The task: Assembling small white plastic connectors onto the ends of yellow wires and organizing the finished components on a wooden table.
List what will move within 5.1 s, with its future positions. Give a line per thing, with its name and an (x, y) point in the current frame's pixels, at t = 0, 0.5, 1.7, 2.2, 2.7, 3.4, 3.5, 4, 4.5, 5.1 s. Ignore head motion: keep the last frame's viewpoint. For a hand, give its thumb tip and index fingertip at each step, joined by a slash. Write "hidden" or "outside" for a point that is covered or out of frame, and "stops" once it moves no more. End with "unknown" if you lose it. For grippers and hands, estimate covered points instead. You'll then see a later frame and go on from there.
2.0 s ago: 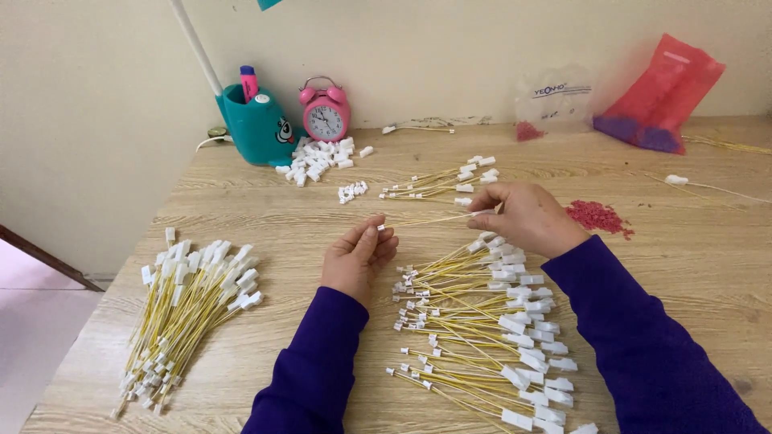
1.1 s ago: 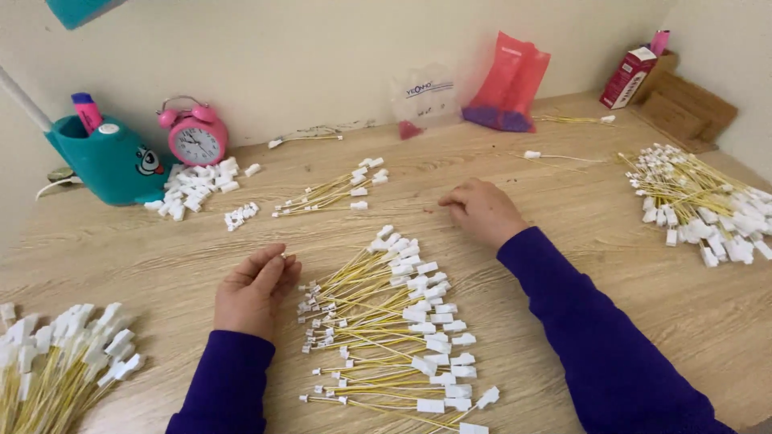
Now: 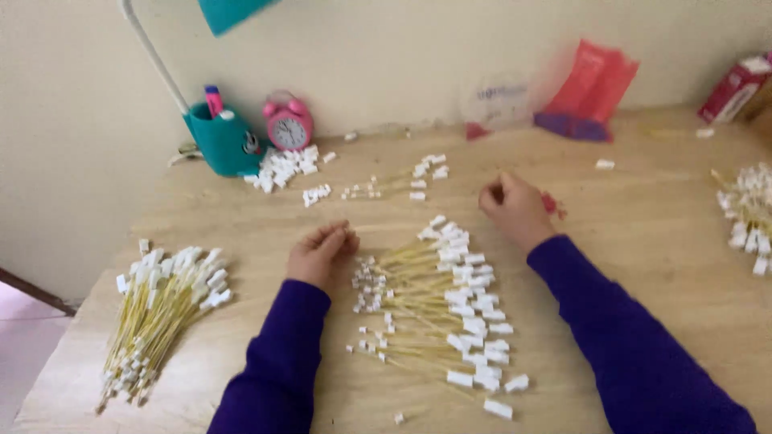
yellow wire with white connectors: (396, 225) (396, 201) (395, 219) (395, 222) (398, 225) hidden hidden hidden hidden hidden
yellow wire with white connectors: (385, 197) (385, 197) (385, 197) (385, 197) (385, 197) (385, 197) (385, 198) (391, 212) (402, 220) (399, 221)
left hand: (342, 231)/(344, 224) (346, 216)/(347, 205) (388, 222)/(384, 212) (386, 226)/(382, 212) (388, 227)/(384, 210) (370, 229)/(374, 235) (367, 229)/(371, 227) (345, 218)/(341, 207) (358, 225)/(359, 216) (349, 221)/(350, 219)
right hand: (484, 193)/(493, 194) (446, 205)/(440, 203) (397, 217)/(390, 217) (397, 218)/(394, 222) (403, 225)/(397, 222) (415, 201)/(415, 196) (405, 202)/(408, 197) (421, 209)/(425, 208) (436, 207)/(441, 211) (485, 199)/(484, 202)

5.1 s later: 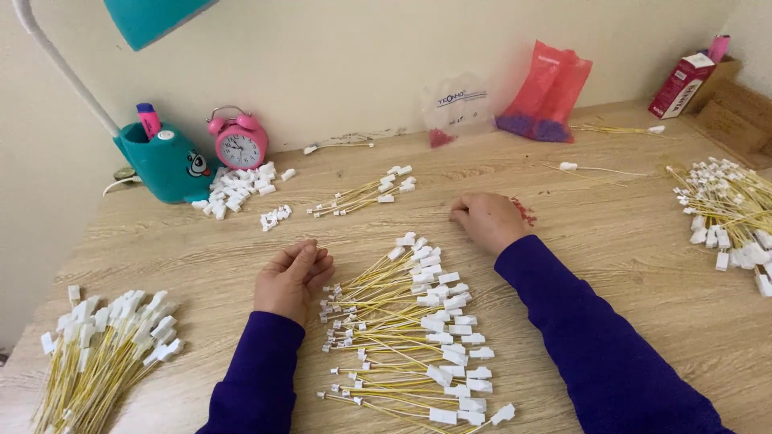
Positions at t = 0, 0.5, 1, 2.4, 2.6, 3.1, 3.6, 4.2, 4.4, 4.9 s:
yellow wire with white connectors: (368, 240) (367, 240) (364, 247) (356, 257) (355, 256) (356, 259) (355, 258) (355, 260) (358, 260) (357, 268)
left hand: (312, 246)/(314, 244) (321, 248)/(318, 245) (321, 242)/(321, 239) (351, 255)/(343, 235) (350, 256)/(341, 236) (352, 256)/(343, 236) (348, 257)/(340, 236) (350, 258)/(341, 234) (349, 258)/(339, 233) (357, 267)/(347, 234)
right hand: (454, 211)/(454, 213) (444, 210)/(451, 210) (380, 235)/(375, 235) (359, 251)/(346, 243) (358, 251)/(347, 243) (355, 256)/(345, 251) (358, 255)/(355, 251) (353, 255)/(350, 256) (363, 260)/(355, 257) (361, 267)/(357, 268)

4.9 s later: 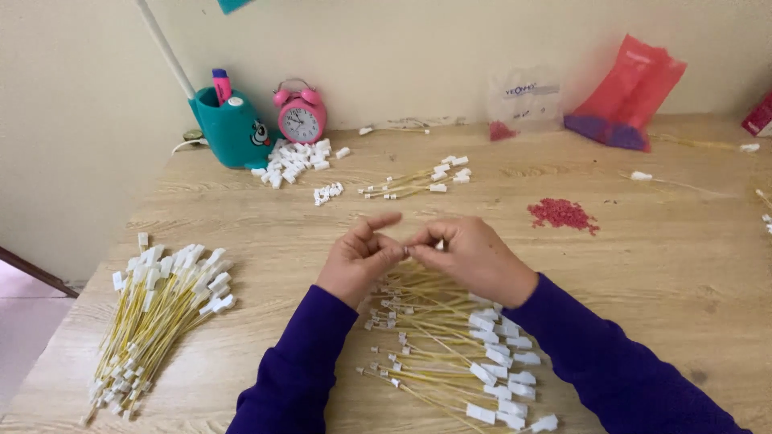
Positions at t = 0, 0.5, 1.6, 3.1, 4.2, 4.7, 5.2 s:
yellow wire with white connectors: (407, 192) (407, 192) (408, 194) (420, 226) (422, 229) (419, 228) (393, 233)
left hand: (405, 251)/(398, 217) (389, 246)/(392, 242) (372, 231)/(373, 216) (370, 232)/(372, 225) (374, 235)/(375, 227) (374, 234)/(374, 225) (375, 231)/(370, 219)
right hand: (413, 250)/(408, 251) (428, 197)/(433, 186) (448, 175)/(442, 184) (545, 211)/(534, 214) (493, 224)/(499, 226) (460, 210)/(464, 202) (398, 239)/(392, 226)

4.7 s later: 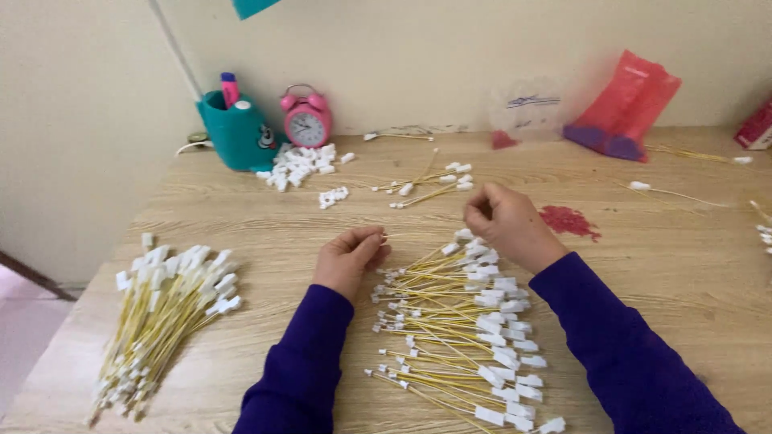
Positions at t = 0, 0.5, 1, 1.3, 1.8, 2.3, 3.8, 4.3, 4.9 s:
yellow wire with white connectors: (426, 233) (400, 238) (398, 236) (397, 239) (399, 238) (398, 238) (401, 240) (405, 245) hidden
left hand: (380, 238)/(380, 229) (381, 235)/(377, 224) (390, 239)/(389, 232) (387, 237)/(381, 226) (388, 235)/(382, 225) (388, 235)/(382, 226) (390, 238)/(384, 220) (398, 245)/(393, 222) (381, 235)/(394, 237)
right hand: (466, 216)/(470, 208) (407, 243)/(401, 231) (407, 233)/(404, 226) (407, 244)/(404, 231) (405, 240)/(403, 230) (402, 247)/(400, 234) (409, 244)/(402, 238) (409, 247)/(401, 243) (407, 188)/(399, 189)

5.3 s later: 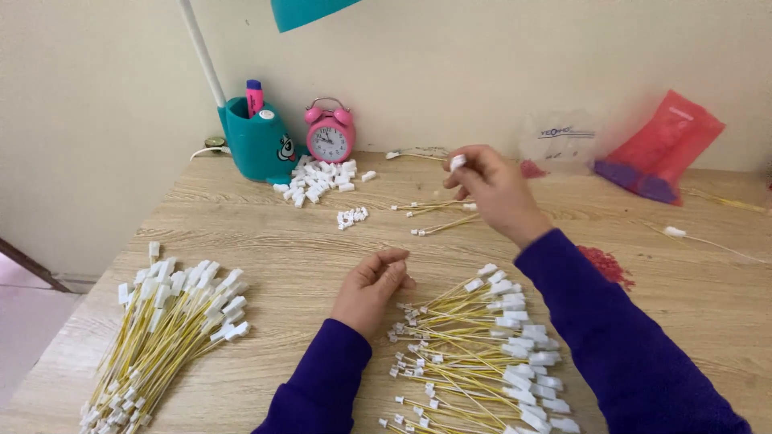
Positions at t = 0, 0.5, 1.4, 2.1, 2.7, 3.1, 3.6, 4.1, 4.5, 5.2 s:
yellow wire with white connectors: (458, 166) (476, 252) (451, 266) (452, 270) (451, 267) (448, 271) (419, 274) (425, 273) (427, 276) (429, 278)
right hand: (458, 173)/(452, 154) (525, 236)/(515, 219) (585, 242)/(569, 234) (560, 270)/(554, 264) (537, 273)/(546, 277) (478, 261)/(481, 253) (431, 283)/(428, 269) (423, 272)/(422, 268) (424, 277)/(431, 273) (435, 280)/(428, 274)

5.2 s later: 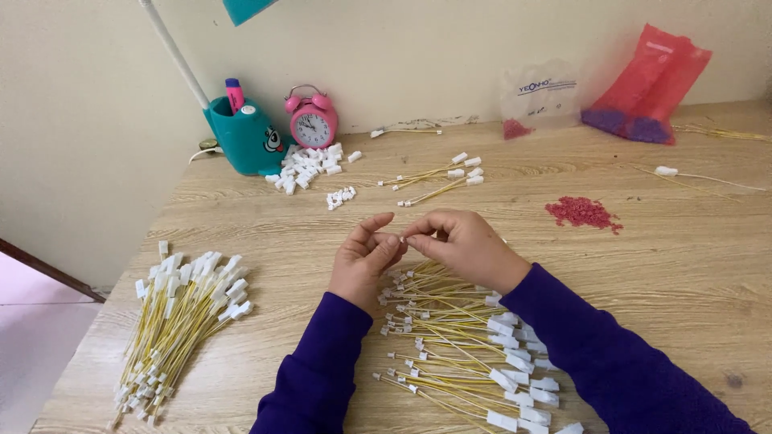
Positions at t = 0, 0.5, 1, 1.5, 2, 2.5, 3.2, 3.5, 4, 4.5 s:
yellow wire with white connectors: (440, 190) (440, 190) (431, 193) (435, 190) (422, 234) (434, 234) (436, 234) (437, 235) (439, 232) (399, 231)
left hand: (396, 239)/(389, 218) (406, 244)/(400, 222) (404, 246)/(407, 243) (390, 235)/(385, 217) (404, 237)/(403, 228) (385, 236)/(387, 227) (388, 239)/(390, 228) (391, 241)/(392, 231) (390, 239)/(388, 230) (384, 232)/(384, 230)
right hand: (413, 242)/(406, 238) (418, 251)/(411, 248) (436, 194)/(435, 186) (443, 184)/(441, 184) (429, 229)/(434, 228) (562, 218)/(552, 218) (546, 222)/(542, 219) (520, 234)/(520, 232) (511, 221)/(523, 217) (406, 237)/(399, 228)

